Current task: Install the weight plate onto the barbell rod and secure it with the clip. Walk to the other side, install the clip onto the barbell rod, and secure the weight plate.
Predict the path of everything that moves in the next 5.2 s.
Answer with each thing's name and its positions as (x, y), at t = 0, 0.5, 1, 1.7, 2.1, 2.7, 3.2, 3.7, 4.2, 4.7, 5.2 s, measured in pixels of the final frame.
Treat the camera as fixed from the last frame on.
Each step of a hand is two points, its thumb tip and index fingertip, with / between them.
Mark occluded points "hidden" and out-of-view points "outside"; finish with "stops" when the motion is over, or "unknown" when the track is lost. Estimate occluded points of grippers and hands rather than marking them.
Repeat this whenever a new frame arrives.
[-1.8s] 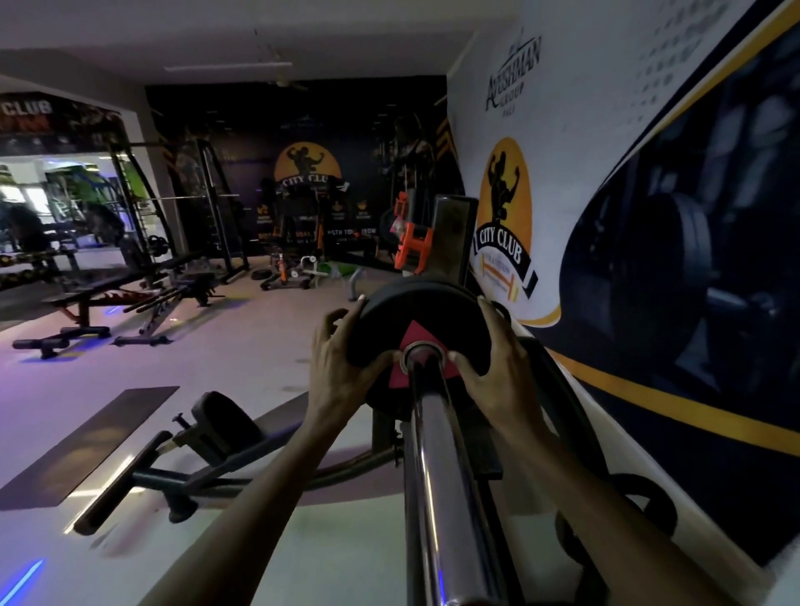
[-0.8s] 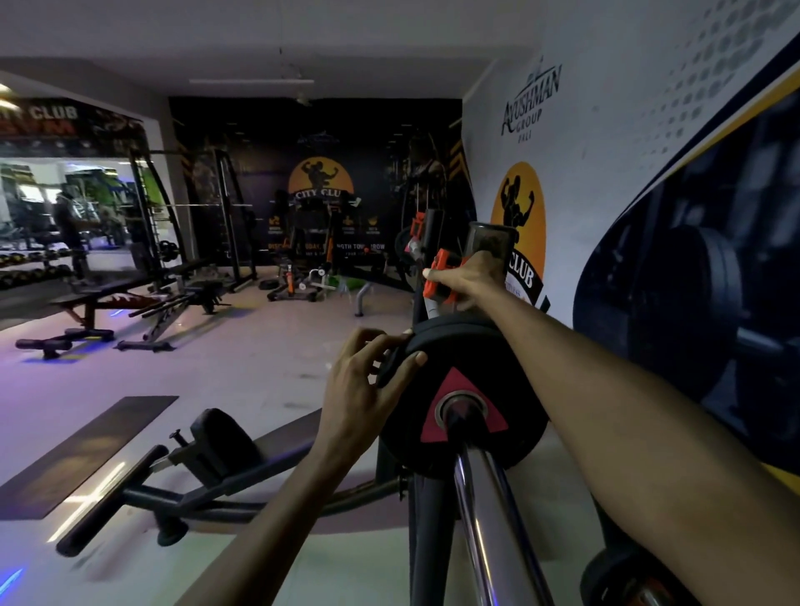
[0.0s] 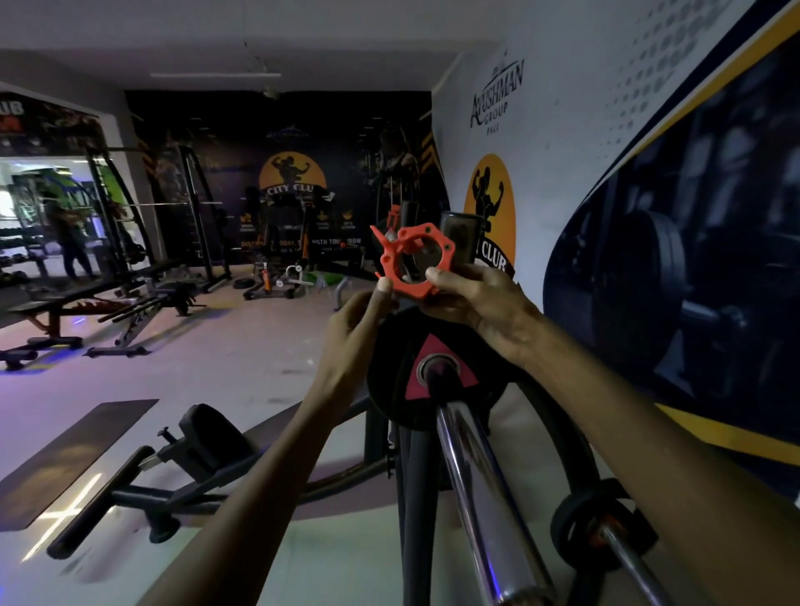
orange barbell clip: (416, 260) (484, 429) outside (480, 498) (450, 394) (442, 355) (434, 368) (435, 362) (434, 368) (427, 373) (427, 373)
right hand: (428, 278)/(425, 279) (537, 446)/(511, 386) outside/(597, 583) (537, 522)/(518, 478) (483, 407)/(479, 384) (468, 374)/(465, 365) (461, 369)/(459, 362) (461, 363)/(461, 356) (471, 376)/(462, 375) (414, 562)/(418, 529) outside

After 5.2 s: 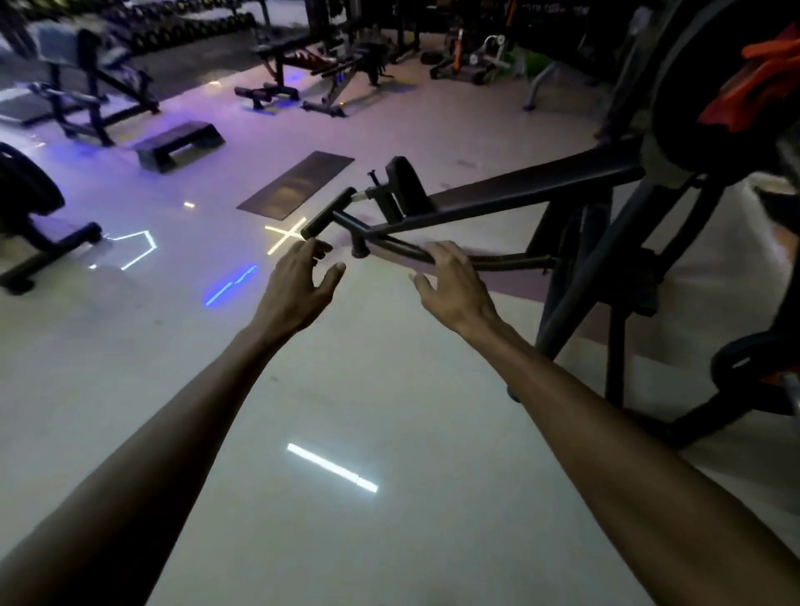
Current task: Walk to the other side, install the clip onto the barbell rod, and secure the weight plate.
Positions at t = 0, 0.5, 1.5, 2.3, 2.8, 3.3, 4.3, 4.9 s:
left hand: (341, 268)/(330, 256) (210, 242)/(195, 229) (163, 112)/(155, 107) (237, 53)/(235, 47) (287, 37)/(287, 32) (346, 24)/(348, 21) outside outside
right hand: (415, 274)/(422, 250) (268, 241)/(275, 219) (202, 116)/(211, 106) (260, 60)/(270, 56) (303, 43)/(314, 40) (359, 33)/(369, 31) outside outside

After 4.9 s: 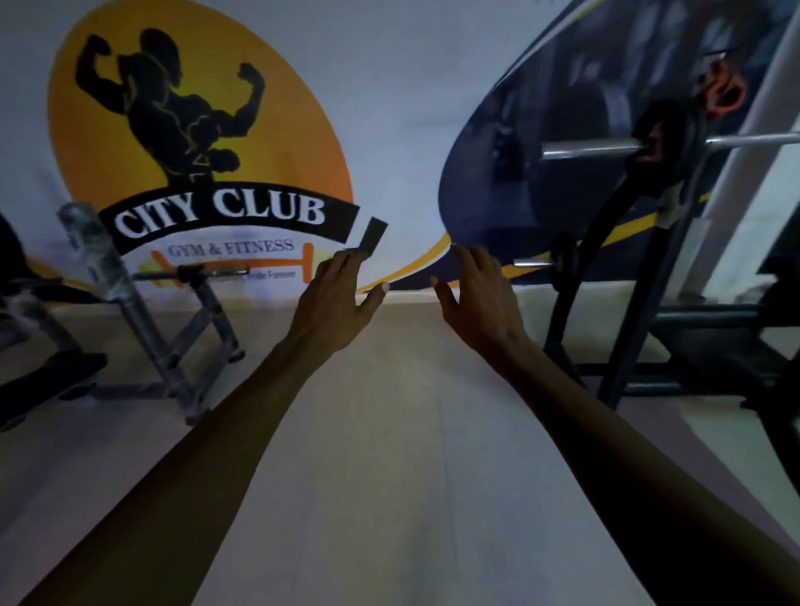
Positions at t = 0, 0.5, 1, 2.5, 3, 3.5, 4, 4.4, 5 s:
orange barbell clip: (721, 89) (721, 89) (721, 89) (715, 88) (729, 77) (664, 77) (583, 108) (539, 137) (549, 161)
left hand: (383, 286)/(365, 261) (440, 163)/(436, 145) (519, 118)/(522, 102) (648, 107)/(661, 105) (644, 106)/(657, 105) (626, 73)/(638, 89) (561, 101)/(569, 103) (520, 123)/(531, 123) (526, 144)/(542, 145)
right hand: (436, 283)/(456, 251) (482, 170)/(500, 149) (555, 125)/(577, 103) (687, 98)/(693, 103) (705, 78)/(714, 81) (639, 86)/(648, 81) (564, 98)/(577, 88) (526, 126)/(535, 113) (541, 157)/(553, 144)

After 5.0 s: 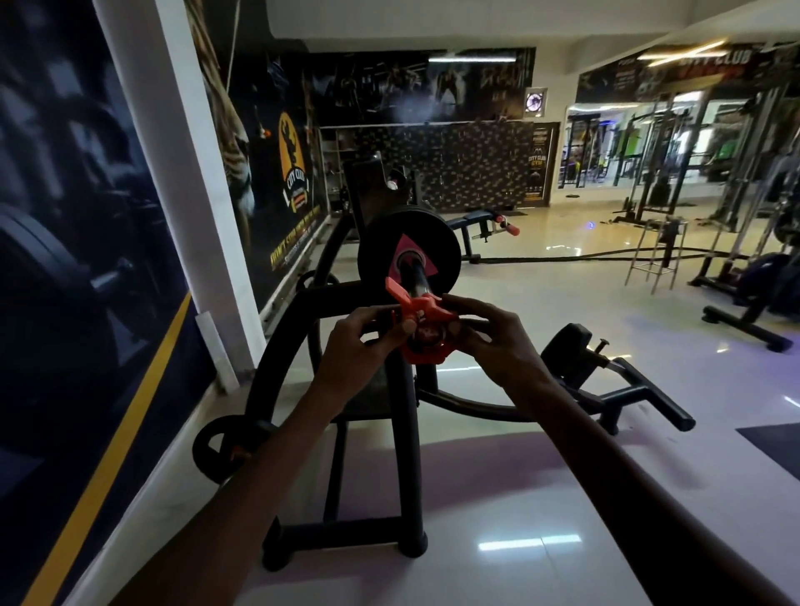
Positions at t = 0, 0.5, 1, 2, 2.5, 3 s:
orange barbell clip: (424, 327) (413, 269) (410, 257) (403, 259) stops
left hand: (418, 323)/(403, 311) (409, 270)/(393, 277) (405, 221)/(395, 257) (406, 226)/(390, 254) (395, 251)/(390, 264) (392, 264)/(387, 269)
right hand: (454, 329)/(445, 299) (438, 274)/(431, 255) (430, 259)/(423, 253) (424, 255)/(423, 255) (421, 253)/(421, 251) (428, 262)/(424, 255)

